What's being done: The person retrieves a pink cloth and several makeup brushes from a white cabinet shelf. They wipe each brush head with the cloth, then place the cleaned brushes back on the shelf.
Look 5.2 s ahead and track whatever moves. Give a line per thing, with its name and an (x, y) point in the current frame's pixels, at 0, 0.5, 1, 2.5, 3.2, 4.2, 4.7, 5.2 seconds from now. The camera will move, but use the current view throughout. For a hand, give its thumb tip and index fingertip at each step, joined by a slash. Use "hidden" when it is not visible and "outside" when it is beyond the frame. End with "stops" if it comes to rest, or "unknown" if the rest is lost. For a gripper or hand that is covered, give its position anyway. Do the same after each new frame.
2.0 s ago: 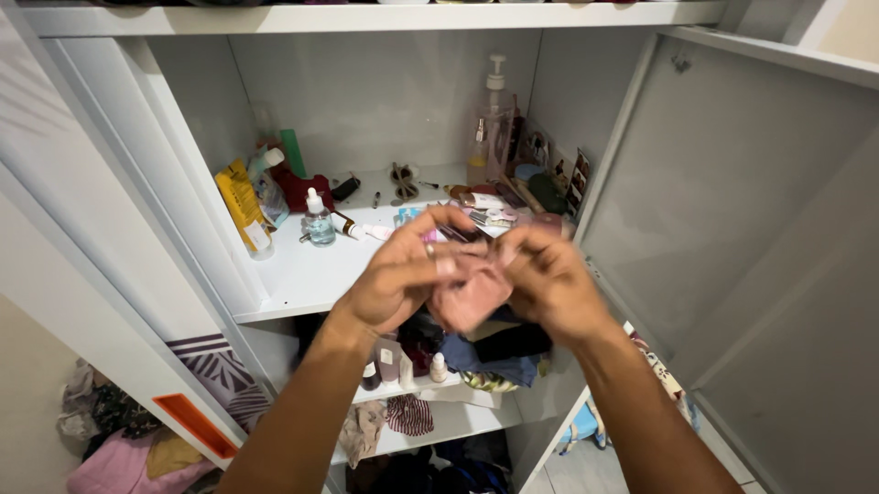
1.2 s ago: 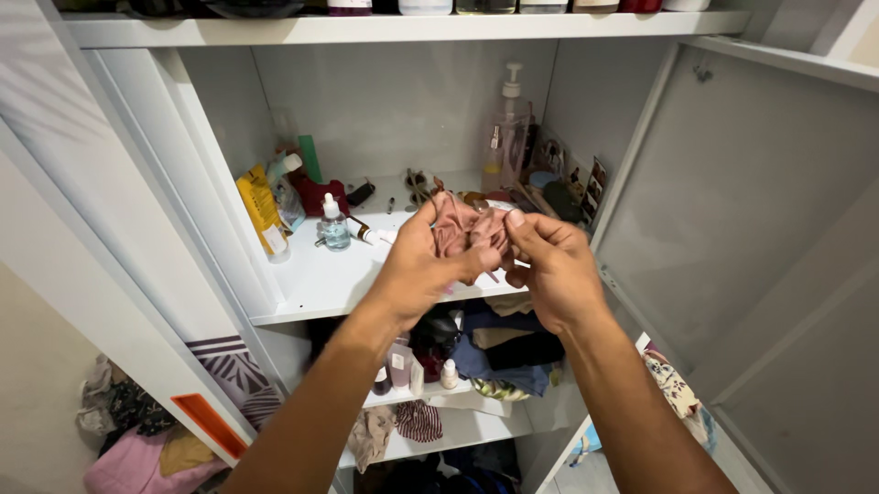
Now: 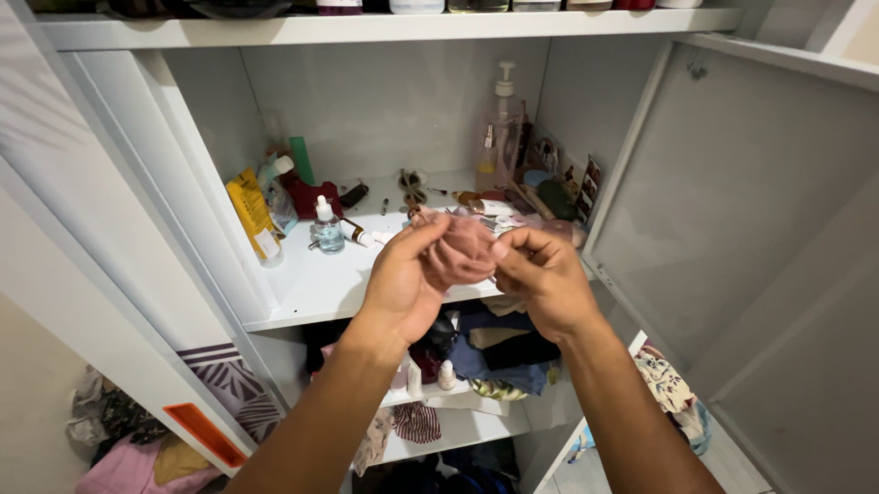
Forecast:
pink cloth: (461, 250) (475, 222) (465, 234) (494, 222) (542, 192) (548, 206) (544, 204) (500, 275)
left hand: (438, 215)/(467, 224) (442, 189)/(454, 206) (482, 146)/(462, 151) (518, 181)/(502, 104) (463, 263)/(471, 240) (503, 264)/(487, 184) (482, 277)/(481, 252) (461, 192)/(472, 143)
right hand: (499, 248)/(497, 253) (532, 221)/(527, 222) (516, 291)/(515, 288) (524, 128)/(521, 122) (543, 106)/(538, 97) (545, 135)/(541, 118) (581, 113)/(581, 121) (532, 200)/(518, 183)

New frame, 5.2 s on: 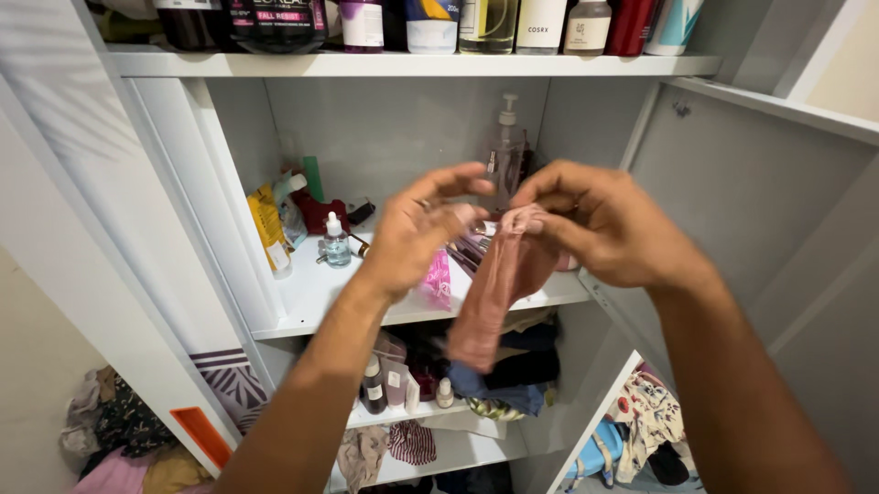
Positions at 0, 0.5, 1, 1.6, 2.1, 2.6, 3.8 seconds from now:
pink cloth: (500, 281) (488, 268) (485, 282) (501, 252) (487, 231) (482, 250) (430, 250)
left hand: (467, 209)/(477, 168) (488, 219)/(493, 197) (461, 212)/(469, 218) (490, 264)/(484, 233) (475, 238)/(468, 204) (477, 249)/(469, 224) (434, 227)/(424, 222)
right hand: (528, 217)/(517, 202) (523, 195)/(517, 188) (544, 183)/(527, 209) (507, 225)/(527, 228) (500, 228)/(515, 237) (483, 281)/(494, 275) (461, 293)/(458, 283)

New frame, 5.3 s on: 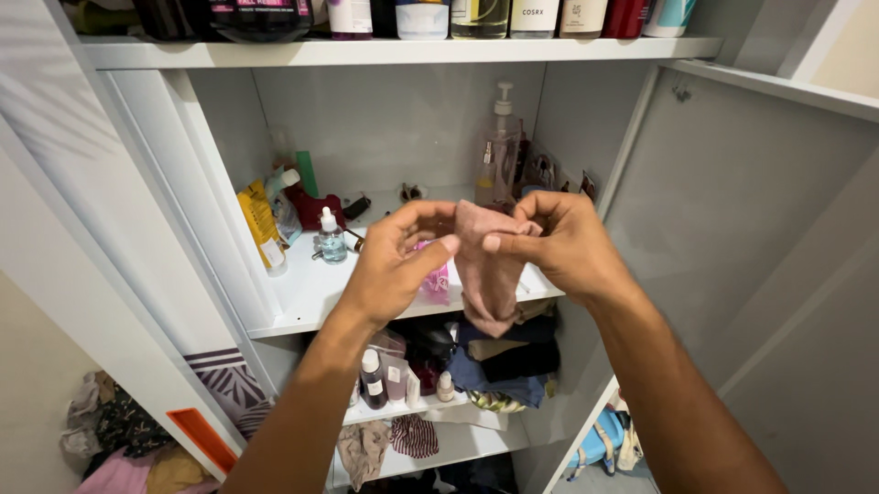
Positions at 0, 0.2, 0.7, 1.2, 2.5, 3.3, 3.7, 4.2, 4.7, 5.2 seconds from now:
pink cloth: (488, 266) (472, 277) (465, 266) (431, 204) (426, 228) (387, 255) (369, 287) (369, 281) (381, 268) (381, 268)
left hand: (454, 236)/(460, 213) (462, 234)/(462, 226) (471, 226)/(471, 220) (417, 136)/(418, 138) (379, 154)/(376, 165) (378, 184)/(377, 186) (386, 239)/(381, 233) (394, 287)/(392, 260) (430, 272)/(419, 243) (456, 235)/(460, 220)
right hand: (489, 243)/(512, 237) (486, 255)/(505, 244) (494, 232)/(492, 211) (477, 306)/(471, 297) (503, 277)/(507, 272) (434, 312)/(430, 308) (394, 315)/(411, 306) (446, 290)/(446, 285) (472, 252)/(482, 247) (493, 236)/(494, 226)

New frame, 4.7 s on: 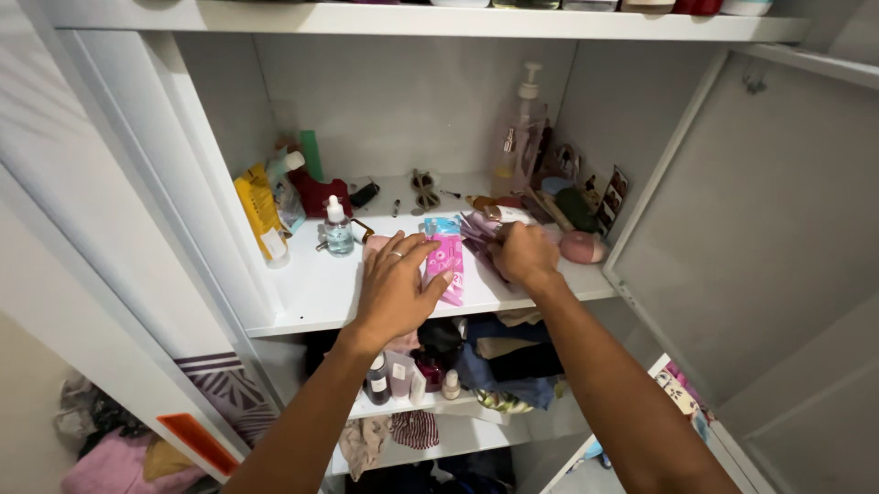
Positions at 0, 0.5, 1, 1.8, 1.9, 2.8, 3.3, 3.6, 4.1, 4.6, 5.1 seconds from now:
pair of mauve makeup brushes: hidden (498, 226) (489, 231) (471, 237) (470, 237) (472, 261) (479, 262) (474, 263) (461, 251) (430, 217) (409, 198)
left hand: (447, 276)/(435, 242) (477, 233)/(481, 216) (486, 246)/(486, 236) (473, 256)/(472, 245) (471, 254)/(468, 244) (410, 172)/(421, 162) (428, 182)/(432, 169) (422, 178)/(423, 171) (455, 223)/(465, 216) (429, 189)/(446, 200) (396, 167)/(416, 181)
right hand: (490, 248)/(501, 243) (517, 233)/(517, 222) (513, 218)/(515, 193) (546, 166)/(523, 175) (505, 210)/(490, 212) (475, 263)/(463, 272) (486, 265)/(465, 273) (481, 263)/(462, 271) (472, 260)/(459, 274) (475, 272)/(461, 282) (463, 265)/(453, 285)

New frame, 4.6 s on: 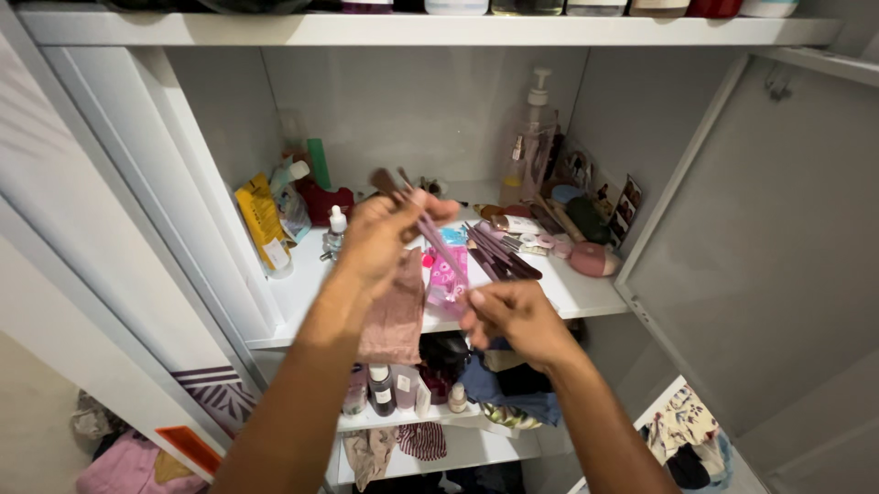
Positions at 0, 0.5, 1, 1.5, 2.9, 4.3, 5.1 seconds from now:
pair of mauve makeup brushes: (429, 231) (407, 212) (364, 258) (362, 286) stops
thin mauve eye brush: hidden hidden hidden hidden (462, 233) (474, 269) (421, 225)
left hand: (428, 201)/(447, 213) (394, 180)/(415, 194) (382, 262)/(381, 267) (370, 285)/(374, 269) (474, 239)/(479, 227) (475, 257)/(474, 269) (413, 205)/(415, 218)
right hand: (476, 287)/(462, 297) (463, 280)/(454, 300) (510, 265)/(499, 269) (533, 257)/(533, 247) (493, 268)/(489, 267) (519, 287)/(509, 277) (467, 280)/(469, 274)

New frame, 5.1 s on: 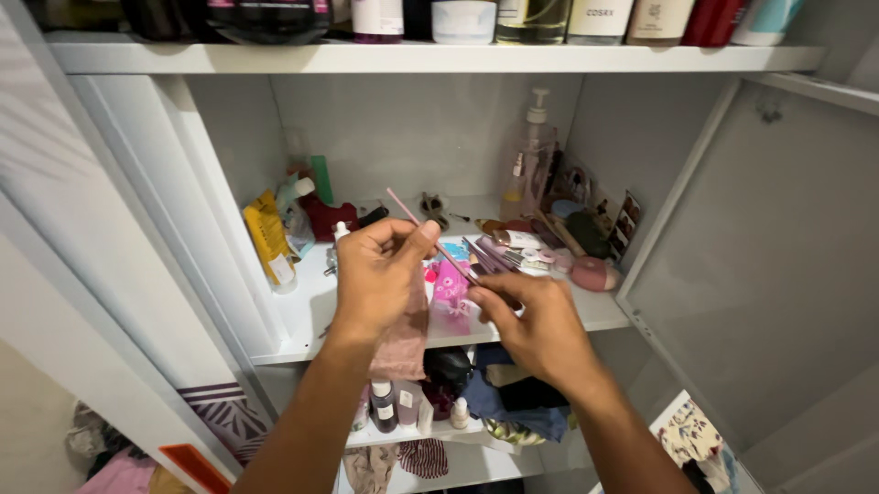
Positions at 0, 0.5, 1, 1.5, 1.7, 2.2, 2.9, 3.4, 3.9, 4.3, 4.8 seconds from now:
thin mauve eye brush: (437, 244) (432, 245) (374, 219) (356, 273) (362, 284) (363, 295) stops
foundation brush with beige bristles: hidden hidden hidden hidden hidden hidden (476, 277) (491, 288) (499, 326) (499, 335) (501, 327)
left hand: (428, 225)/(429, 236) (429, 226)/(428, 240) (376, 199)/(380, 215) (370, 270)/(372, 261) (368, 287)/(373, 274) (358, 301)/(361, 295) (487, 294)/(485, 285) (497, 279)/(503, 273) (484, 270)/(486, 254) (454, 257)/(462, 246) (453, 276)/(461, 262)
right hand: (479, 297)/(480, 291) (466, 290)/(465, 281) (454, 307)/(454, 314) (538, 292)/(536, 295) (546, 283)/(547, 285) (499, 294)/(511, 296) (509, 306)/(501, 309) (497, 315)/(489, 314) (500, 349)/(493, 344) (503, 358)/(496, 352) (504, 351)/(503, 345)

